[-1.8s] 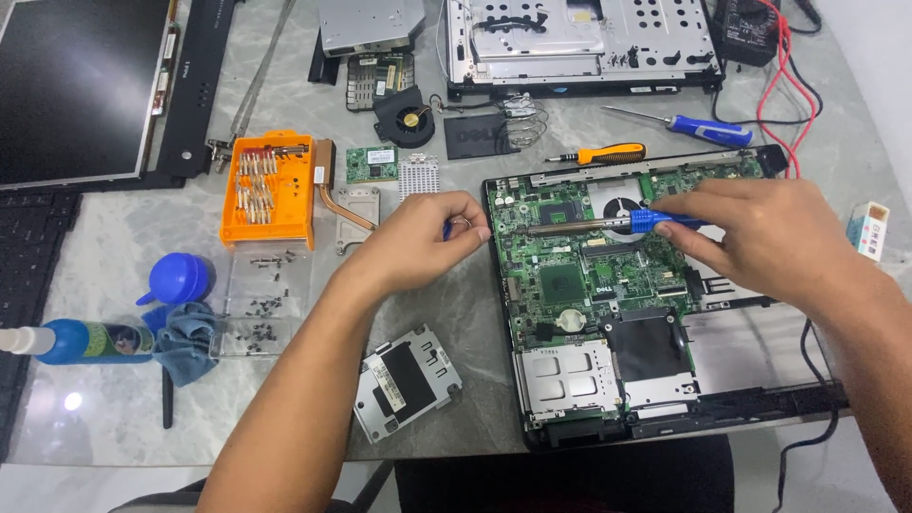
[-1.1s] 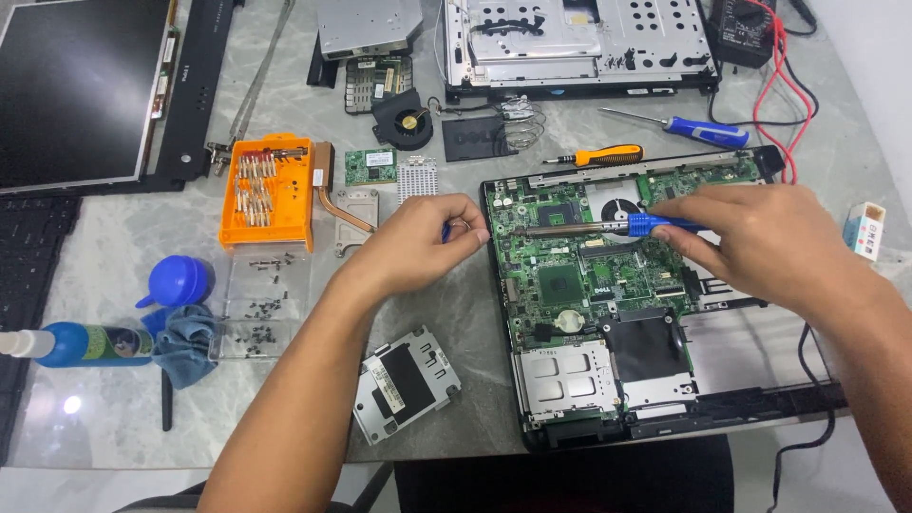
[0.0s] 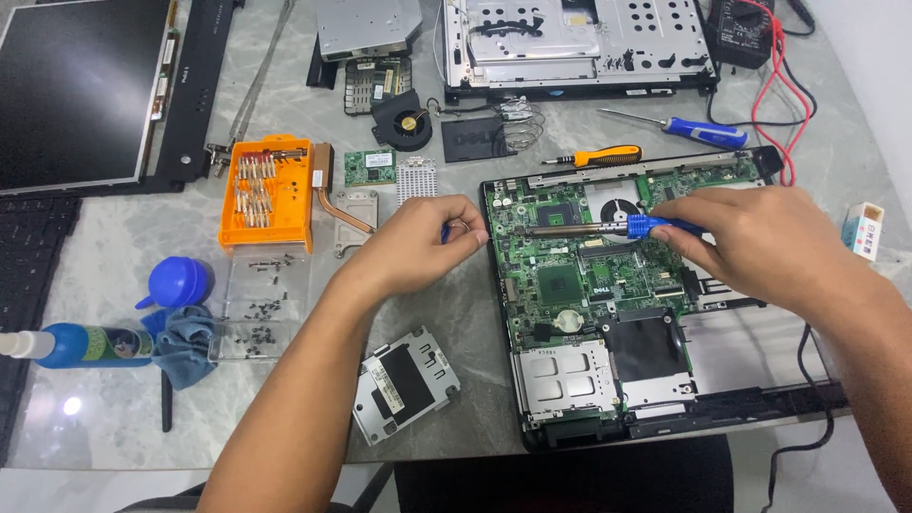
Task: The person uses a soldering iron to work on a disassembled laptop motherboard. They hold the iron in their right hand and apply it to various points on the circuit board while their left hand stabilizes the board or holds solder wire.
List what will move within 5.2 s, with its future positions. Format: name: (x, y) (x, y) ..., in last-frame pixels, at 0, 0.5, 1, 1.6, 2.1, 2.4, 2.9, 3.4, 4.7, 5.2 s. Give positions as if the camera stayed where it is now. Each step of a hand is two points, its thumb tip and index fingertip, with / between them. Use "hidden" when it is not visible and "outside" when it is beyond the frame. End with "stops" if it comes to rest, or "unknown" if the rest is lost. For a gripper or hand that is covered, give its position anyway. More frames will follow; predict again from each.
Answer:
left hand: (481, 235)/(480, 244) (482, 235)/(481, 243) (481, 236)/(480, 243) (482, 235)/(479, 245) (481, 235)/(480, 245) (481, 235)/(480, 245) (485, 246)/(485, 249) (497, 259)/(492, 221) (505, 269)/(488, 173) (503, 270)/(487, 174)

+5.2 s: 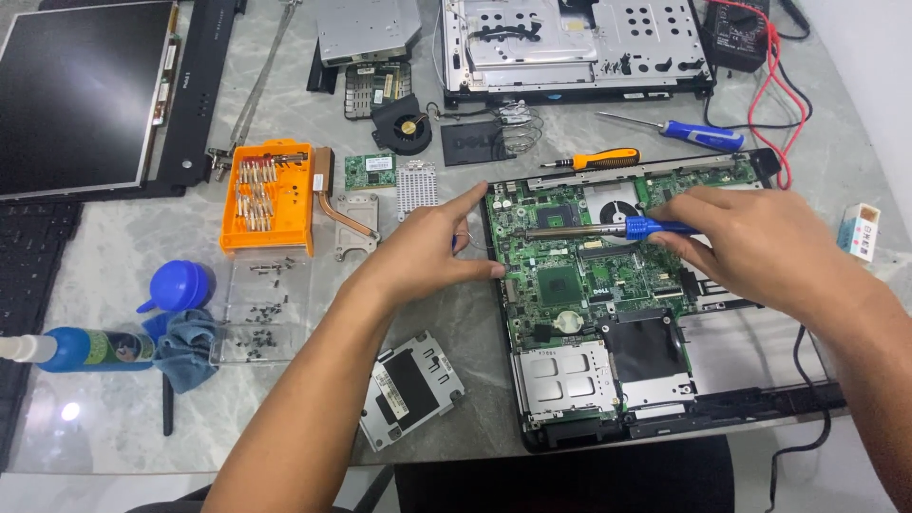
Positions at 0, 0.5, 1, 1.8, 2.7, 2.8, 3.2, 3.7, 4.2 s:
right hand: (658, 242)/(661, 215) (671, 231)/(674, 212) (667, 238)/(674, 219) (662, 238)/(665, 216) (662, 238)/(678, 220) (665, 237)/(682, 226) (664, 239)/(685, 232) (667, 240)/(700, 244) (664, 244)/(698, 247)

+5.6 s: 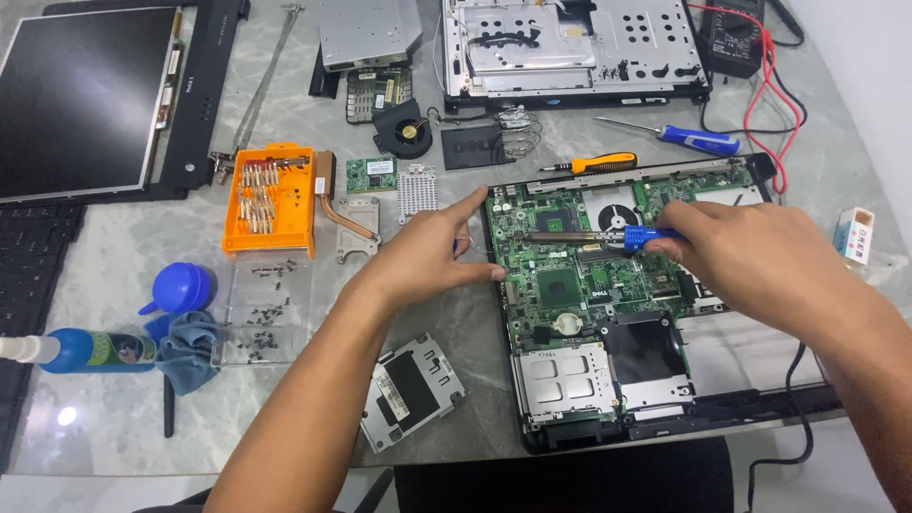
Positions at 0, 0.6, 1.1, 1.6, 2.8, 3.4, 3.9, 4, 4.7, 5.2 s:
right hand: (656, 249)/(684, 232) (657, 247)/(686, 242) (654, 247)/(680, 237) (653, 247)/(684, 235) (660, 242)/(689, 233) (658, 242)/(681, 230) (656, 243)/(682, 228) (655, 243)/(677, 228) (668, 232)/(674, 227) (651, 243)/(664, 224)

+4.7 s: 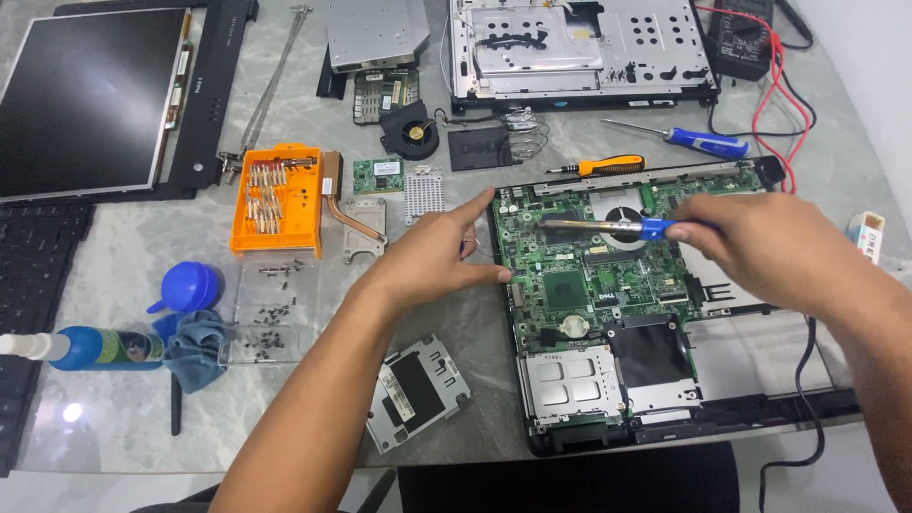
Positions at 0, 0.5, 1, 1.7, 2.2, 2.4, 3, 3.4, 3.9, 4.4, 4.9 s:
blue soldering iron: (654, 229) (638, 234) (635, 235) (634, 235) (635, 235) (635, 235) (647, 231) (645, 234) (643, 230) (706, 195) (766, 191)
solder wire on small blue spool: (465, 247) (464, 247) (464, 248) (463, 248) (464, 247) (464, 247) (464, 247) (465, 248) (464, 247) (462, 240) (451, 229)
left hand: (510, 276)/(494, 183) (510, 277)/(494, 182) (510, 276)/(494, 182) (510, 277)/(493, 181) (511, 276)/(494, 183) (511, 275)/(494, 183) (510, 276)/(494, 183) (511, 276)/(494, 183) (510, 277)/(493, 182) (511, 256)/(500, 184) (481, 226)/(479, 234)
right hand: (675, 235)/(681, 230) (658, 246)/(671, 227) (654, 245)/(670, 229) (652, 245)/(670, 229) (652, 245)/(668, 227) (654, 245)/(668, 228) (667, 239)/(673, 223) (665, 244)/(677, 228) (661, 240)/(679, 223) (733, 212)/(713, 174) (826, 252)/(800, 205)

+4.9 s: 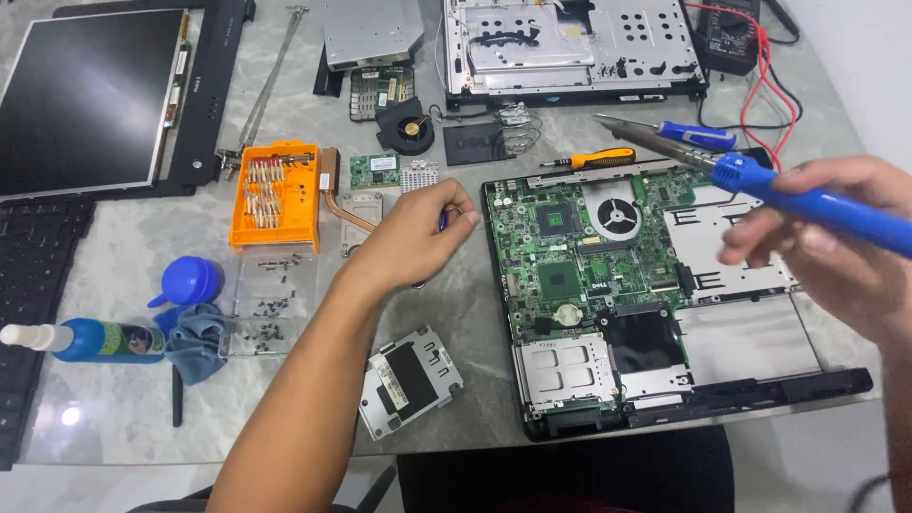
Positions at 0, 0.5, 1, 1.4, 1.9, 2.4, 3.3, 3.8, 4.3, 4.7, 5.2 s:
blue soldering iron: (748, 175) (655, 195) (634, 231) (632, 237) (628, 238) (628, 239) (624, 240) stops
solder wire on small blue spool: (445, 219) (464, 222) (466, 225) stops
left hand: (475, 216)/(472, 224) (490, 214)/(481, 229) (494, 222)/(484, 234) stops
right hand: (806, 232)/(781, 187) (681, 190)/(674, 180) (650, 227)/(660, 231) (641, 234)/(656, 230) (639, 238)/(651, 235) (634, 239)/(652, 230) (631, 242)/(646, 235) (634, 243)/(646, 236) (627, 245)/(639, 239) stops

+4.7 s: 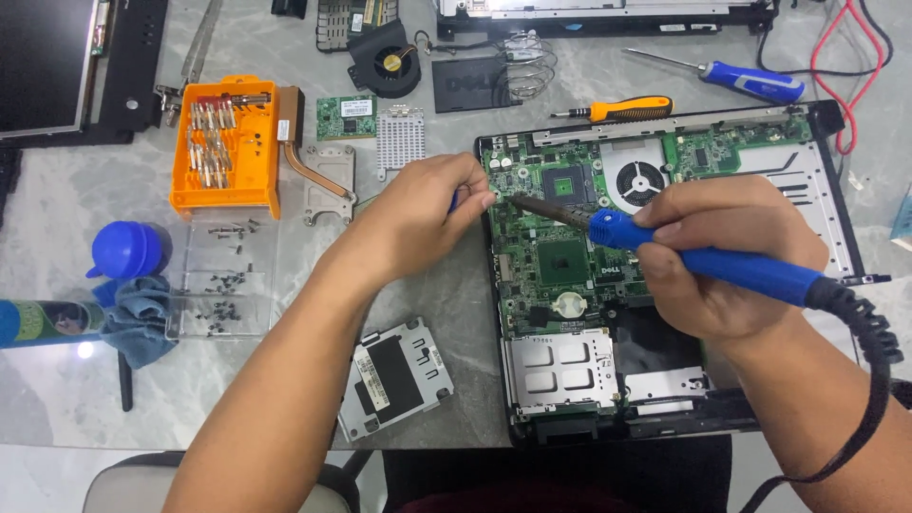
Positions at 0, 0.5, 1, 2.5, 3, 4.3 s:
blue soldering iron: (644, 238) (643, 236) (643, 237) (628, 239) stops
right hand: (654, 243)/(673, 233) (652, 242)/(665, 234) (650, 242)/(671, 231) (637, 248)/(644, 243) (637, 241)/(648, 237) (635, 236)/(650, 239)

